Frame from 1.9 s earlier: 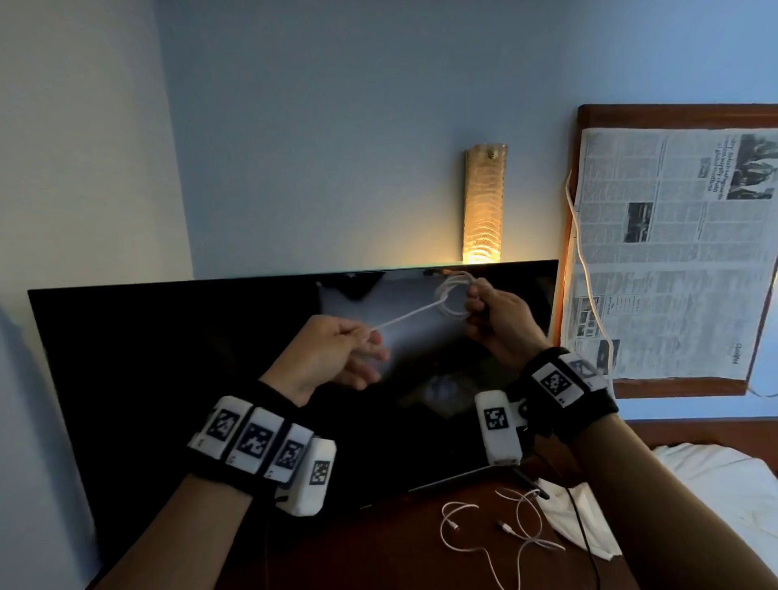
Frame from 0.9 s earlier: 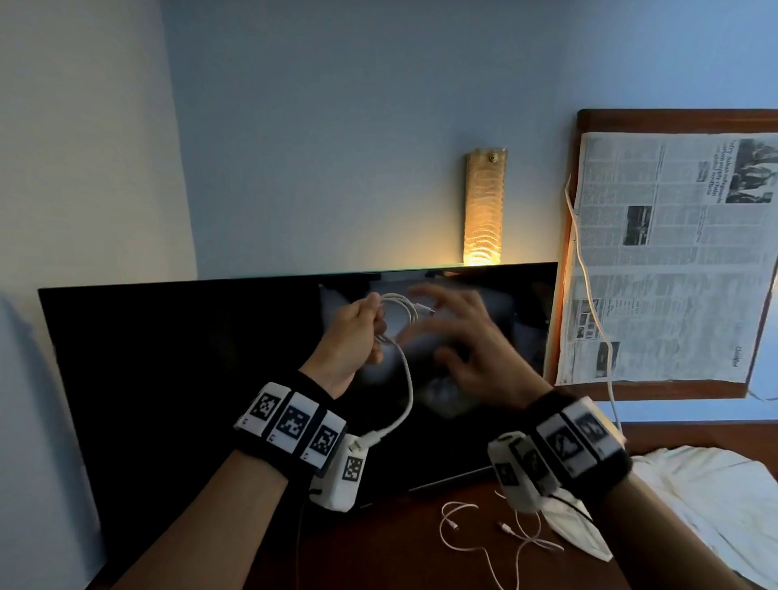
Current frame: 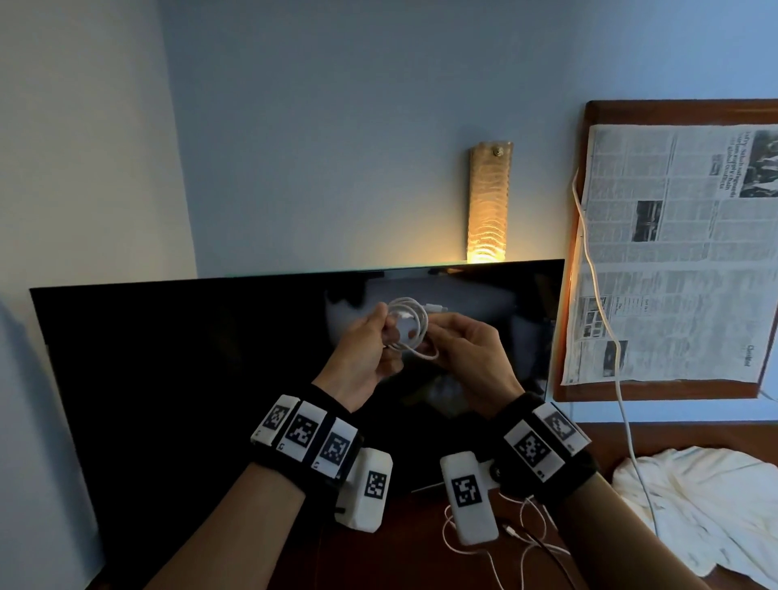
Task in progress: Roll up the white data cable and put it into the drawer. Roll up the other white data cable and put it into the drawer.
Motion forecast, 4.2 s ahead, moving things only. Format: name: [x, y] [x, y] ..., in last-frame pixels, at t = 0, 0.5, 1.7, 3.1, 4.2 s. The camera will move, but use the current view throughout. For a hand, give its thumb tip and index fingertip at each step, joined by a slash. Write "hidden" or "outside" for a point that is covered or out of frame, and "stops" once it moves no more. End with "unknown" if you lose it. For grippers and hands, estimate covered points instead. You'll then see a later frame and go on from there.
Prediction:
white data cable: [408, 326] [409, 328] [409, 332] [453, 510] hidden
left hand: [382, 302]/[392, 320] [390, 300]/[410, 312] [400, 316]/[402, 302] [440, 487]/[443, 485] unknown
right hand: [421, 326]/[416, 325] [410, 321]/[408, 314] [431, 321]/[422, 321] [493, 489]/[485, 478] unknown

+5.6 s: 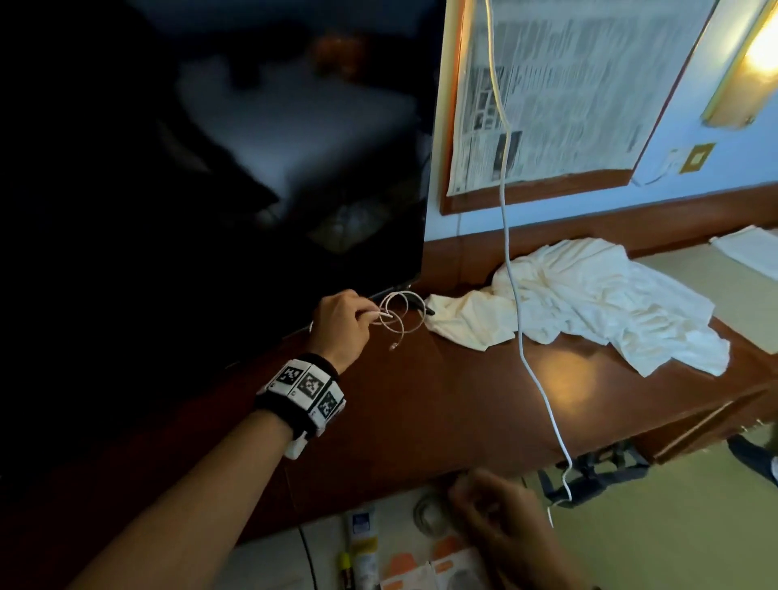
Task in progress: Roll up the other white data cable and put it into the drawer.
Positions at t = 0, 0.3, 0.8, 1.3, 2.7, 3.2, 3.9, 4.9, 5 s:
white data cable: hidden [313, 245] [64, 106] outside outside outside outside [58, 8] [52, 35]

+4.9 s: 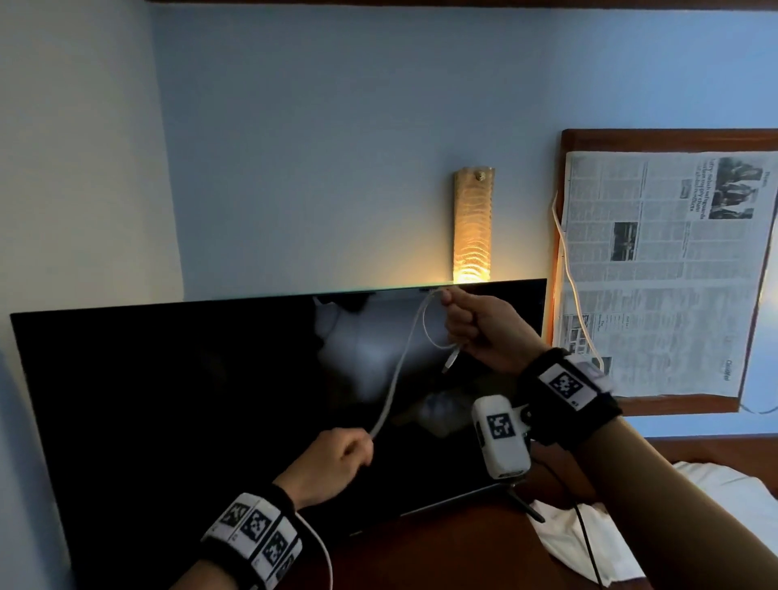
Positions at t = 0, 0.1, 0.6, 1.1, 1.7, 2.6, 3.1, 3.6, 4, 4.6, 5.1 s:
white data cable: [419, 331] [425, 344] [407, 335] [424, 296] [410, 333] [420, 350] [412, 353] [409, 341] [428, 352] [396, 359] [383, 359]
left hand: [371, 442]/[364, 465] [402, 454]/[385, 476] [374, 300]/[369, 323] [343, 371]/[351, 392] [380, 312]/[369, 335] [416, 379]/[402, 398] [398, 333]/[388, 338] [344, 348]/[339, 374] [417, 416]/[390, 435] [385, 319]/[397, 347] [371, 321]/[367, 350]
right hand: [451, 287]/[447, 299] [433, 302]/[426, 318] [415, 312]/[404, 334] [455, 267]/[454, 273] [407, 313]/[403, 341] [414, 311]/[416, 340] [405, 321]/[409, 357] [427, 306]/[418, 318] [417, 308]/[415, 332] [407, 313]/[398, 342] [415, 351]/[409, 353]

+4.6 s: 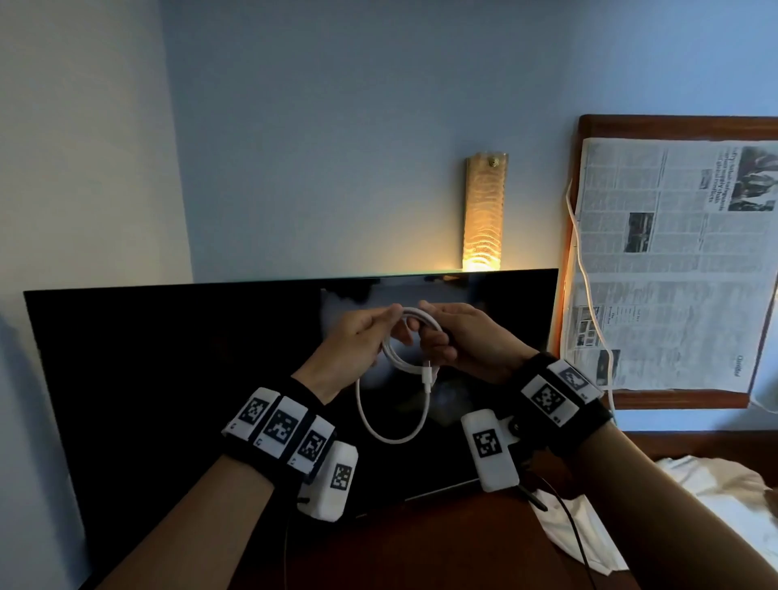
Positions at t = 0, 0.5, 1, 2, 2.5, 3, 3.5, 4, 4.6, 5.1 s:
white data cable: [408, 344] [395, 344] [396, 346] [393, 335] [415, 333] [408, 323] [399, 325] [443, 312] [419, 349] [404, 344]
left hand: [398, 304]/[410, 332] [384, 306]/[380, 334] [384, 314]/[380, 342] [377, 297]/[381, 325] [364, 389]/[370, 393] [346, 332]/[353, 337] [371, 301]/[405, 323] [404, 425]/[406, 435] [376, 315]/[378, 322] [373, 317]/[383, 319]
right hand: [420, 298]/[412, 327] [427, 337]/[421, 339] [413, 327]/[415, 332] [415, 313]/[414, 337] [442, 306]/[440, 328] [441, 303]/[436, 323] [423, 304]/[420, 324] [465, 285]/[460, 301] [427, 306]/[425, 333] [417, 308]/[414, 332]

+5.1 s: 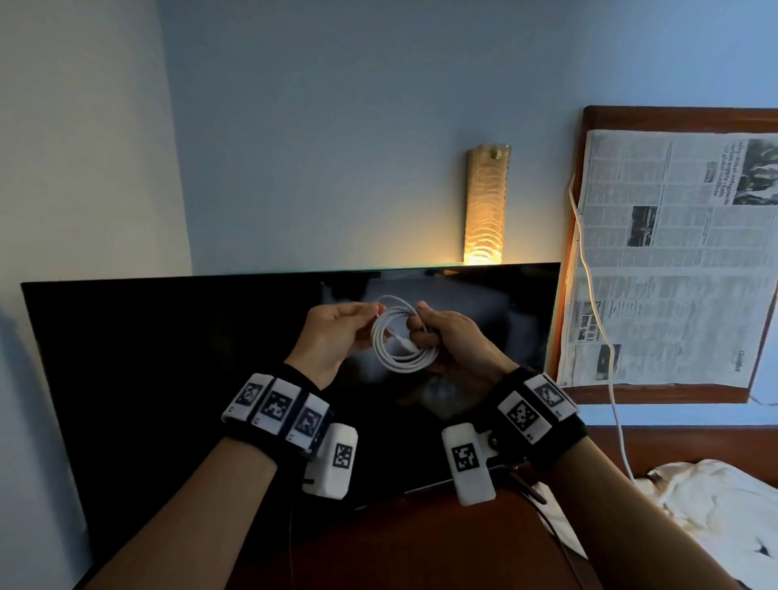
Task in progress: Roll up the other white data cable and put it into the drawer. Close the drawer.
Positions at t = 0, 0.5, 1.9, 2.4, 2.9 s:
white data cable: [405, 337] [408, 337] [438, 357] [491, 477] hidden
left hand: [374, 310]/[384, 312] [375, 314]/[384, 313] [418, 369]/[422, 383] [478, 475]/[480, 483] unknown
right hand: [419, 301]/[415, 325] [420, 303]/[415, 329] [448, 320]/[449, 348] [510, 451]/[498, 478] unknown

